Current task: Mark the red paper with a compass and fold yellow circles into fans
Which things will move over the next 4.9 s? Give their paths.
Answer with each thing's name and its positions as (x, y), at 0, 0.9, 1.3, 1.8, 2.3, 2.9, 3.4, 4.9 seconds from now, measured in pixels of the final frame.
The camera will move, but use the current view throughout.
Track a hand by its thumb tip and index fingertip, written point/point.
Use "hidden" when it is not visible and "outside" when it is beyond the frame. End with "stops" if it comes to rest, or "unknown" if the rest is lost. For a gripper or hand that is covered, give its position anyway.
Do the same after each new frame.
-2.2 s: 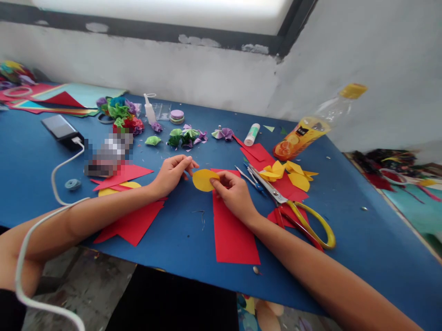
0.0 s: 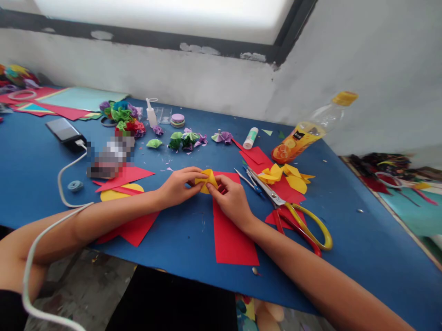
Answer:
yellow paper circle: (207, 181) (204, 184) (203, 188) (205, 192) (204, 191) (199, 181) (202, 184) (204, 185)
left hand: (201, 183)/(209, 180) (200, 179)/(206, 180) (202, 180)/(206, 179) (202, 188)/(210, 181) (202, 184)/(207, 183) (205, 177)/(200, 176) (206, 182)/(203, 181) (206, 183)/(204, 181)

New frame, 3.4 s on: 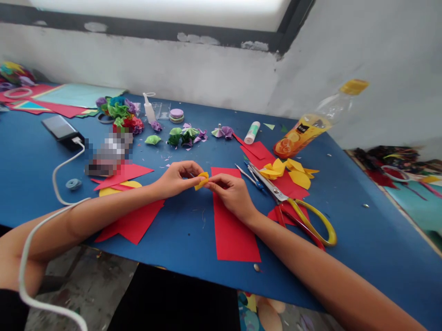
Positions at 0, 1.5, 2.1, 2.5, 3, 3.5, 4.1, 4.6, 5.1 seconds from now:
yellow paper circle: (202, 180) (204, 182) (205, 185) (206, 179) (206, 186) (208, 174) (209, 180) (210, 191) (205, 180)
left hand: (206, 178)/(203, 177) (206, 179)/(204, 177) (205, 179)/(208, 181) (203, 175)/(206, 174) (205, 179)/(206, 178) (205, 171)/(205, 172) (202, 183)/(212, 168) (204, 186)/(208, 186) (203, 176)/(205, 173)
right hand: (204, 182)/(203, 184) (208, 179)/(206, 180) (206, 182)/(201, 182) (208, 180)/(201, 175) (206, 178)/(203, 184) (216, 175)/(209, 172) (212, 185)/(218, 180) (202, 194)/(208, 186) (206, 184)/(209, 182)

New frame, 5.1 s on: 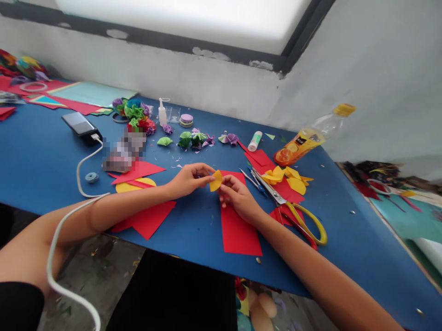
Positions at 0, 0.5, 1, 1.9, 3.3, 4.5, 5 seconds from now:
yellow paper circle: (216, 181) (208, 198) (207, 199) (208, 198) (209, 192) (216, 188) (217, 186)
left hand: (216, 177)/(215, 175) (209, 193)/(210, 195) (208, 194)/(210, 195) (199, 201)/(207, 199) (212, 188)/(213, 188) (214, 185)/(216, 183) (215, 186)/(218, 186)
right hand: (218, 184)/(219, 184) (216, 194)/(211, 194) (215, 195)/(213, 196) (220, 197)/(215, 198) (216, 189)/(213, 186) (220, 185)/(220, 188) (220, 184)/(220, 186)

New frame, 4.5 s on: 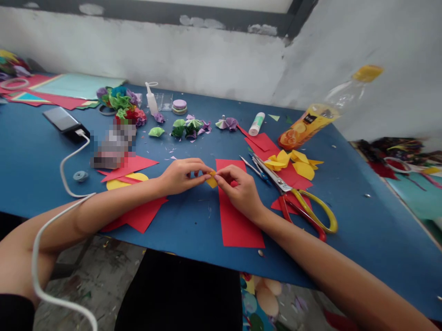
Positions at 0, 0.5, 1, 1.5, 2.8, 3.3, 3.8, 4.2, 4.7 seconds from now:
yellow paper circle: (212, 179) (213, 177) (211, 177) (209, 178) (207, 177) (206, 172) (207, 169) (211, 183) (210, 193)
left hand: (209, 176)/(212, 174) (210, 177)/(214, 177) (210, 178)/(211, 179) (210, 182)/(207, 183) (206, 170)/(209, 167) (204, 171)/(207, 165) (203, 171)/(206, 160) (207, 180)/(210, 178) (210, 187)/(212, 187)

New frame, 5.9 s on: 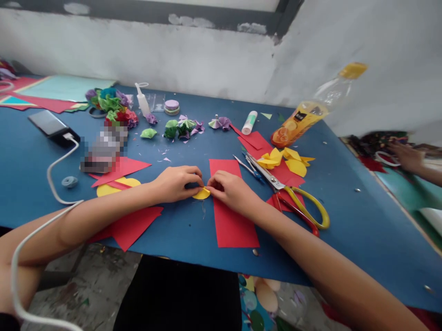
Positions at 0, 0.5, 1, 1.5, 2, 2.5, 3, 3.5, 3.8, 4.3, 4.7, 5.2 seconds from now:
yellow paper circle: (202, 193) (202, 193) (202, 193) (202, 193) (203, 193) (200, 194) (204, 186) (205, 186) (207, 179) stops
left hand: (200, 187)/(202, 187) (199, 187)/(204, 188) (200, 187)/(202, 188) (200, 187)/(202, 188) (198, 188)/(201, 188) (202, 185)/(202, 187) (203, 182)/(203, 186) (202, 185)/(205, 186) (203, 178)/(207, 180) (202, 181)/(204, 180) stops
right hand: (207, 187)/(209, 189) (208, 187)/(207, 189) (209, 188)/(206, 190) (209, 188)/(207, 191) (213, 190)/(213, 194) (206, 187)/(211, 188) (206, 183)/(205, 183) (207, 185)/(205, 186) (208, 181)/(207, 180) (210, 182)/(209, 183) stops

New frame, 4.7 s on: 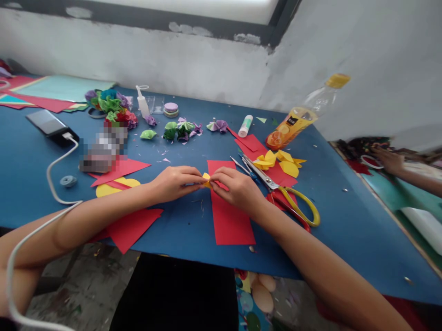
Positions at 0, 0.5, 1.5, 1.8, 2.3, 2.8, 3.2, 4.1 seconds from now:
yellow paper circle: (207, 180) (206, 180) (207, 184) (204, 181) (204, 176) (205, 181) (201, 194) (200, 194)
left hand: (202, 185)/(207, 184) (201, 183)/(203, 183) (207, 189)/(202, 183) (205, 187)/(204, 180) (206, 176)/(205, 167) (205, 181)/(204, 178) (199, 185)/(200, 190) (197, 189)/(197, 192)
right hand: (212, 180)/(209, 182) (209, 182)/(208, 184) (209, 185)/(207, 180) (208, 182)/(208, 178) (211, 184)/(209, 175) (209, 183)/(205, 183) (206, 188)/(204, 188) (203, 189)/(202, 191)

